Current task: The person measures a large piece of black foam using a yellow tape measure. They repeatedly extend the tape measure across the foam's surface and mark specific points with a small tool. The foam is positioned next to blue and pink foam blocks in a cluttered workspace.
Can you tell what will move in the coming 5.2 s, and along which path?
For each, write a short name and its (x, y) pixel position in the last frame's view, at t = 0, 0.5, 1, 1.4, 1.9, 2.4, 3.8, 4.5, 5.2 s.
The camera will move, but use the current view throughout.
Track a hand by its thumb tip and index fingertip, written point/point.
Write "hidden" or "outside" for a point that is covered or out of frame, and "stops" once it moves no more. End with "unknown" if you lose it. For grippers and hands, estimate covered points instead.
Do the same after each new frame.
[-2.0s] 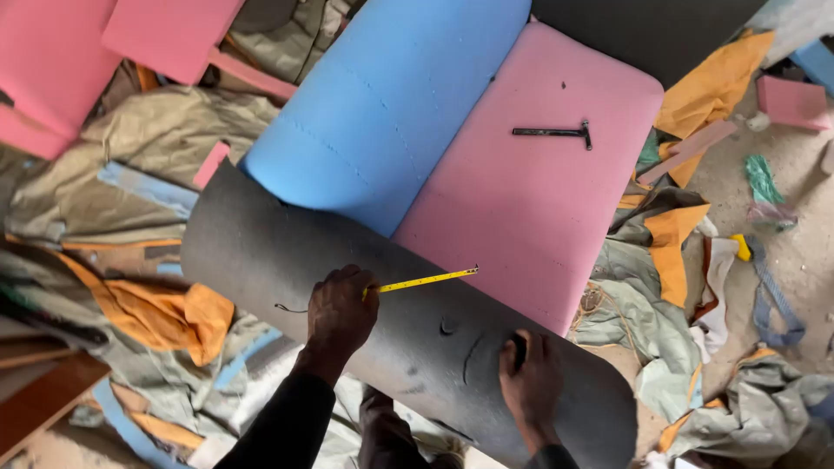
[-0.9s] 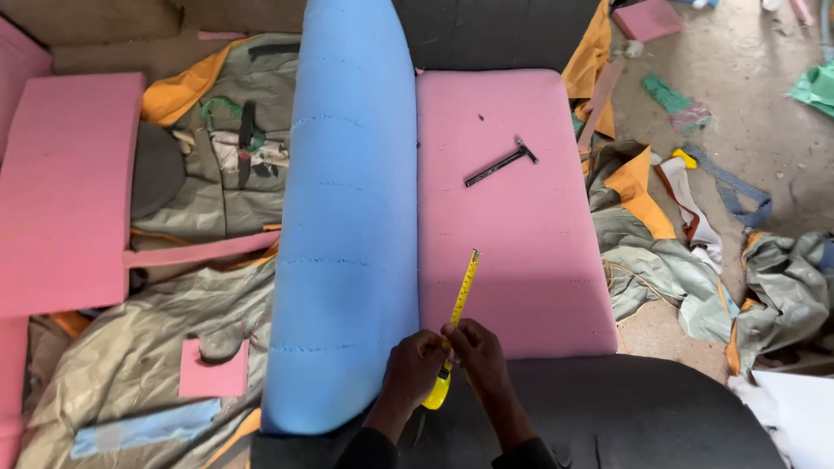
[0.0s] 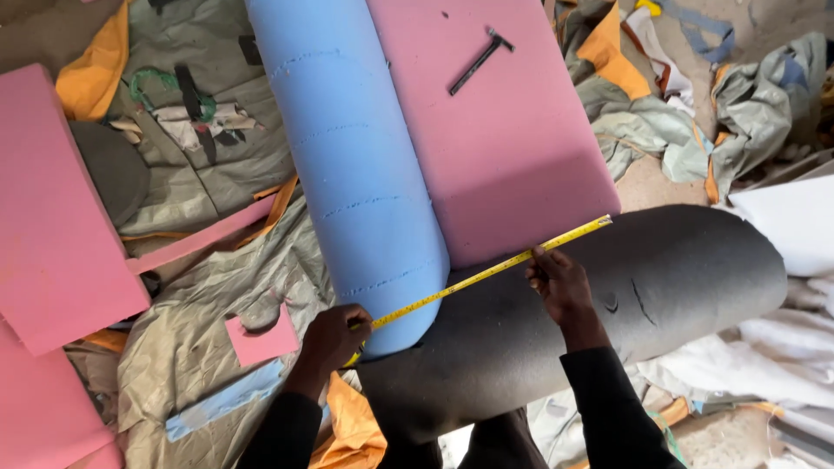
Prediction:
yellow tape measure: (463, 284) (469, 284) (516, 290) (623, 284) (683, 264) (700, 258) stops
left hand: (371, 328)/(371, 326) (368, 331)/(369, 329) (420, 339)/(423, 336) (532, 315)/(533, 314) (639, 272)/(640, 272) (654, 266)/(660, 267) stops
right hand: (534, 247)/(531, 257) (553, 299)/(551, 297) (578, 327)/(583, 322) (736, 307)/(740, 299) (823, 247)/(823, 238) (777, 234)/(773, 235) (763, 233)/(762, 235) (768, 260)/(753, 246) (733, 270)/(729, 264)

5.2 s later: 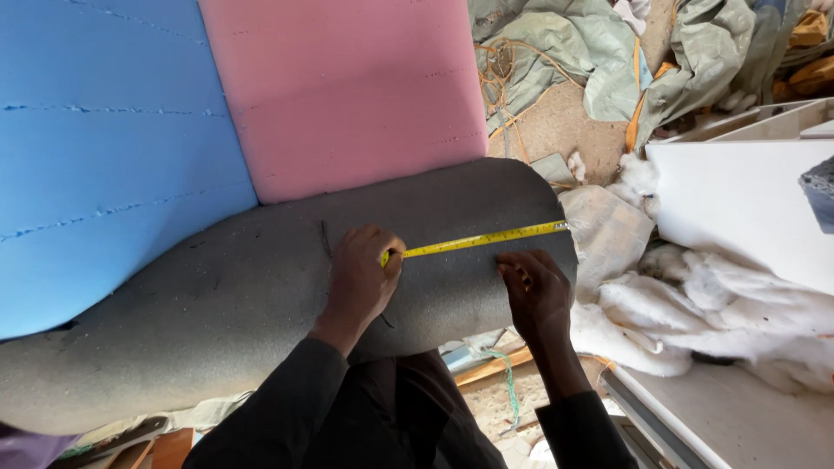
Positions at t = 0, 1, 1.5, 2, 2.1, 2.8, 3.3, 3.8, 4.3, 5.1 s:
yellow tape measure: (463, 244) (456, 236) (453, 235) (453, 230) (449, 226) (447, 224) (438, 176) (433, 168) (430, 163) (418, 174)
left hand: (399, 256)/(401, 254) (393, 252)/(396, 250) (391, 252)/(394, 252) (385, 245)/(392, 247) (387, 243)/(394, 244) (386, 243)/(393, 243) (385, 188)/(395, 189) (392, 172)/(392, 177) stops
right hand: (502, 265)/(502, 257) (425, 257)/(423, 251) (425, 260)/(426, 257) (428, 260)/(429, 257) (425, 263)/(426, 259) (433, 273)/(433, 271) (483, 201)/(481, 201) (482, 186)/(481, 189) (493, 135)/(501, 142) (455, 163)/(459, 165)

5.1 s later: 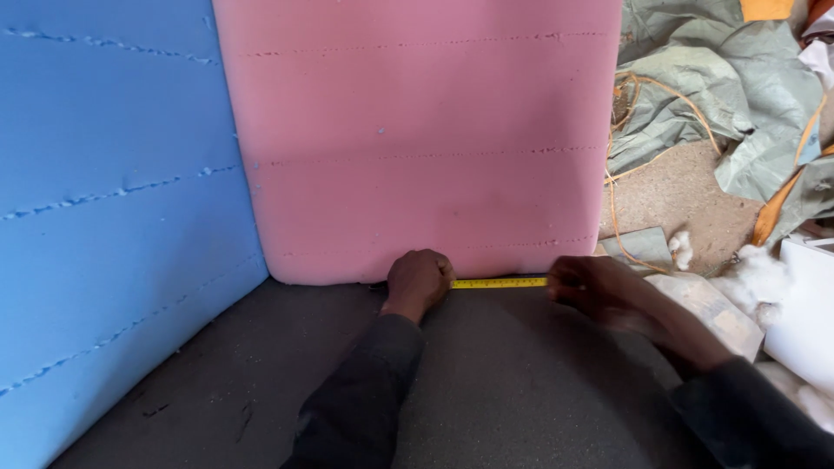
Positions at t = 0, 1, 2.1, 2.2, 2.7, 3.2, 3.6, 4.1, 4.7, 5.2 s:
yellow tape measure: (485, 283) (462, 284) (486, 279) (506, 278) (533, 341) (524, 355) (518, 361) (517, 362) (482, 364) (481, 362)
small marking tool: hidden hidden hidden hidden hidden hidden hidden (524, 384) (499, 364) (494, 369)
left hand: (444, 276)/(453, 281) (442, 268)/(450, 281) (451, 275)/(457, 273) (443, 281)/(453, 279) (460, 341)/(468, 346) (463, 356)/(476, 362) (450, 359)/(464, 363) (448, 355)/(467, 367) stops
right hand: (547, 295)/(551, 293) (473, 274)/(477, 278) (523, 287)/(513, 280) (561, 314)/(563, 318) (663, 393)/(662, 393) (629, 401)/(631, 389) (640, 388)/(647, 349) (523, 390)/(523, 389) (505, 363)/(500, 370) (498, 373)/(493, 371)

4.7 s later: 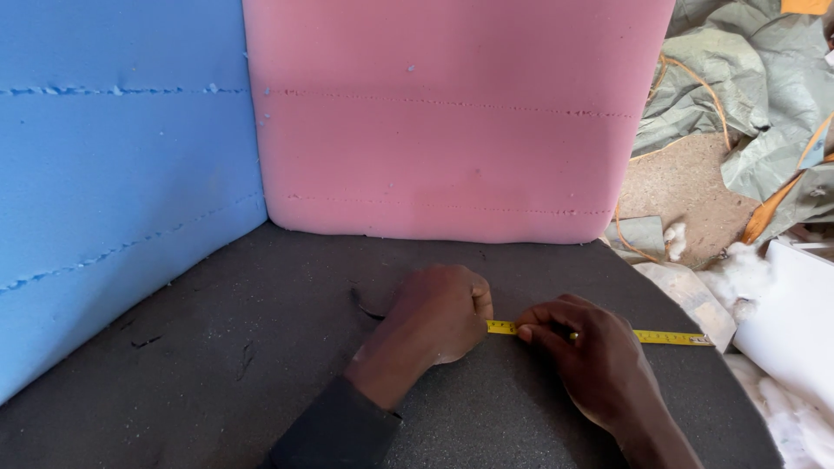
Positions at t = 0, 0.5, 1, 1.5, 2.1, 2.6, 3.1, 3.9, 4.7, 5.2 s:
yellow tape measure: (503, 327) (501, 325) (503, 314) (504, 312) (418, 244) (380, 245) (384, 244) (368, 242) (338, 240) (341, 240)
small marking tool: (517, 330) (512, 334) (512, 329) (512, 333) (558, 340) (551, 333) hidden hidden hidden hidden
left hand: (468, 317)/(487, 332) (472, 318)/(489, 330) (463, 309)/(482, 319) (467, 310)/(485, 320) (332, 251)/(346, 253) (309, 243)/(318, 240) (316, 242)/(329, 240) (328, 236)/(337, 235) (322, 234)/(334, 229) (322, 232)/(334, 228)
right hand: (524, 329)/(517, 335) (517, 338)/(510, 336) (516, 332)/(515, 340) (517, 333)/(514, 340) (563, 344)/(559, 342) (555, 338)/(552, 340) (508, 303)/(510, 305) (396, 224)/(396, 222) (349, 235)/(353, 237) (352, 236)/(355, 236)

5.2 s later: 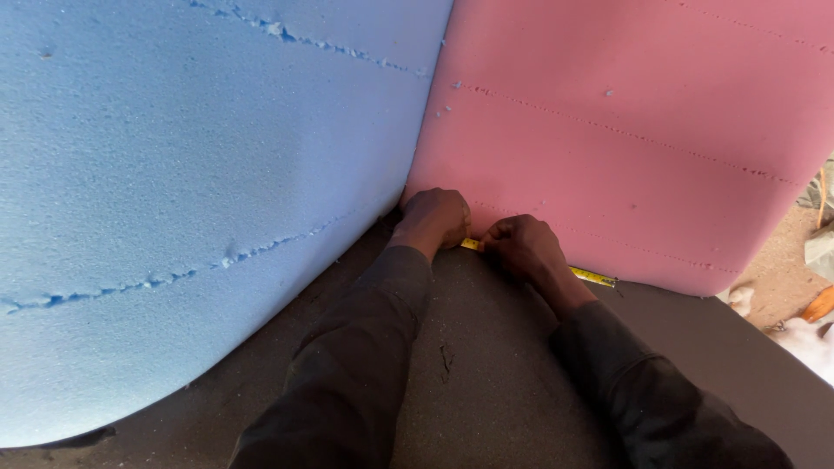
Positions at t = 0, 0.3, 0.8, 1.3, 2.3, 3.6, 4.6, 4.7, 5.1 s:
yellow tape measure: (473, 244) (472, 242) (475, 229) (523, 229) (557, 366) (564, 370) (561, 365) (559, 362) (553, 351)
left hand: (459, 232)/(466, 230) (460, 228)/(466, 231) (463, 221)/(471, 226) (461, 223)/(470, 226) (462, 339)/(466, 344) (472, 337)/(477, 343) (472, 341)/(479, 338) (473, 333)/(479, 333) (472, 326)/(476, 321)
right hand: (483, 241)/(484, 242) (486, 245)/(484, 249) (477, 235)/(484, 238) (536, 254)/(525, 254) outside (783, 466)/(755, 454) outside/(767, 468) outside/(767, 467) (797, 467)/(772, 457)

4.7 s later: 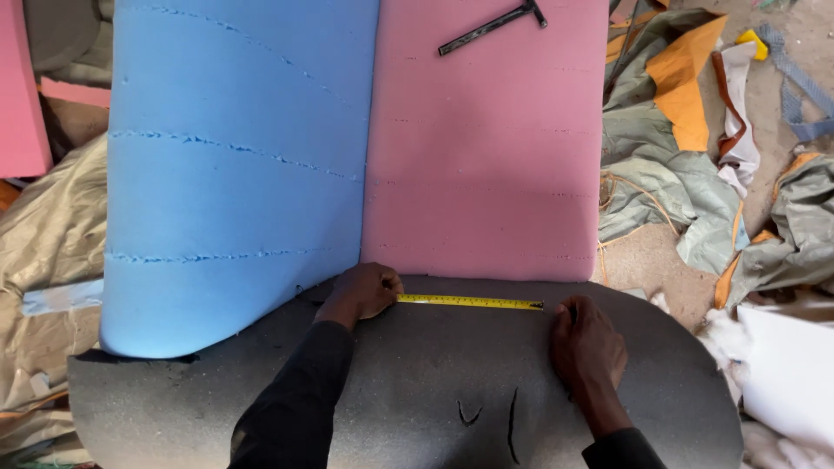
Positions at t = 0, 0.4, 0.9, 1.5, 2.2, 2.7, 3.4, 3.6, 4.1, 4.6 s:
yellow tape measure: (451, 301) (450, 300) (453, 295) (454, 301) (410, 297) (411, 291) (443, 255) (444, 256) (448, 274) (451, 367)
left hand: (396, 292)/(402, 295) (398, 293)/(402, 293) (397, 290)/(401, 290) (403, 292)/(404, 294) (401, 287)/(399, 295) (397, 277)/(398, 290) (394, 275)/(398, 273) (392, 276)/(398, 272) (386, 283)/(393, 283) (370, 363)/(377, 367)
right hand: (564, 309)/(562, 315) (567, 304)/(569, 313) (569, 303)/(572, 311) (551, 293)/(558, 296) (415, 290)/(416, 297) (417, 295)/(413, 302) (417, 301)/(416, 304) (415, 293)/(418, 300) (419, 316)/(425, 326) (488, 411)/(489, 410)

